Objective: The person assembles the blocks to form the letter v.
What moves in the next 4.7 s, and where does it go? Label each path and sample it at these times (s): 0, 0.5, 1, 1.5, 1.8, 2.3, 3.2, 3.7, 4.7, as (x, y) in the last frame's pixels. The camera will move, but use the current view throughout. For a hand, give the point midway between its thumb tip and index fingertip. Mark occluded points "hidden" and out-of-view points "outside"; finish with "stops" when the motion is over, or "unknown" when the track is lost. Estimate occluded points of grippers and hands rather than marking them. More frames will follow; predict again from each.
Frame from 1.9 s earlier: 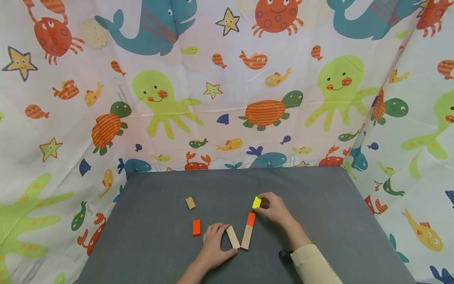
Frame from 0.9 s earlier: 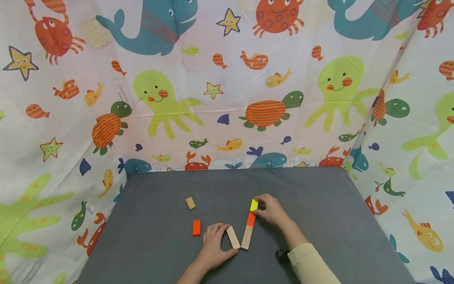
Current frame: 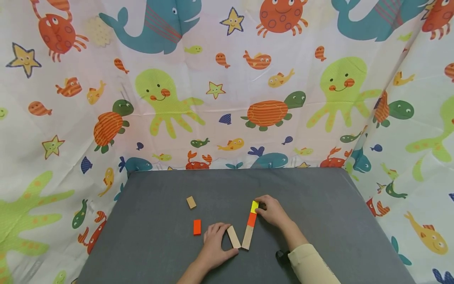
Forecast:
orange-red block: (197, 226) (197, 226) (197, 226) (197, 226) (197, 226) (197, 226) (198, 226) (199, 226) (207, 221)
left hand: (237, 235) (237, 235) (237, 234) (237, 233) (236, 232) (227, 226) (200, 225) (203, 225) (211, 220)

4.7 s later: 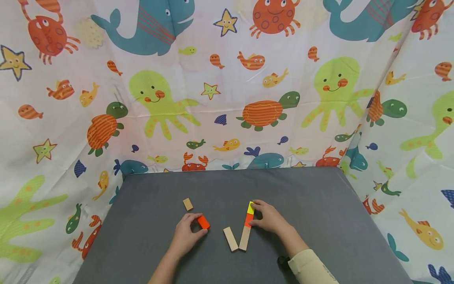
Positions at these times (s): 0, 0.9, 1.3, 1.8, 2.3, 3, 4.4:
orange-red block: (204, 222) (210, 221) (213, 219) (218, 218) (220, 216) (223, 218) (224, 220)
left hand: (207, 221) (214, 219) (217, 218) (221, 217) (223, 216) stops

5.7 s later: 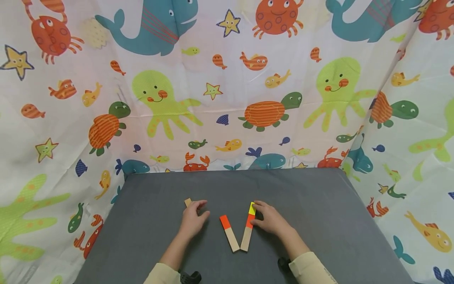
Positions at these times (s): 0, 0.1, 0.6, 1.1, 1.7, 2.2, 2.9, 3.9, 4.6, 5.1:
short plain wooden block: (188, 203) (188, 203) (188, 203) (190, 205) (192, 205) (193, 206) (199, 202) (209, 203) (215, 204) (218, 205)
left hand: (210, 205) (207, 205) (200, 202) (194, 201) (194, 204) (196, 206) (202, 201) (211, 202) (217, 203) (221, 204)

